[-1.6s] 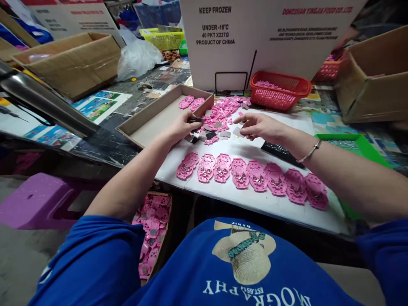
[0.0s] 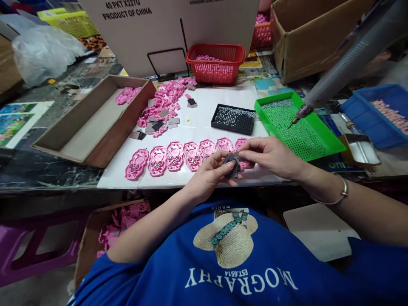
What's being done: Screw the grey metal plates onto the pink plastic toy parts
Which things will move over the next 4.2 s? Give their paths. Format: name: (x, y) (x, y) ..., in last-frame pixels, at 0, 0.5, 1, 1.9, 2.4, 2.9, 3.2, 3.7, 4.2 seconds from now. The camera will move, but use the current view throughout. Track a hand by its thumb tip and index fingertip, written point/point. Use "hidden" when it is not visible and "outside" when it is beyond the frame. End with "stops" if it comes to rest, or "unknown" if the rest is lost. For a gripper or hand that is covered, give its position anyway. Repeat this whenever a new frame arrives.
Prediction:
stack of grey metal plates: (232, 165) (230, 172) (229, 175) (225, 171) (217, 177) (205, 177) (207, 174) (210, 167) (205, 165)
left hand: (239, 164)/(236, 158) (242, 161)/(238, 163) (238, 164)/(236, 168) (230, 171)/(228, 149) (228, 164)/(225, 169) (209, 173)/(211, 163) (212, 173)/(211, 155) (212, 171)/(215, 153) (211, 168)/(210, 153)
right hand: (238, 153)/(241, 160) (245, 153)/(238, 153) (255, 157)/(246, 154) (231, 158)/(234, 165) (233, 152)/(230, 154) (230, 149)/(229, 154) (227, 149)/(226, 150) (215, 162)/(219, 165) (213, 165)/(217, 169)

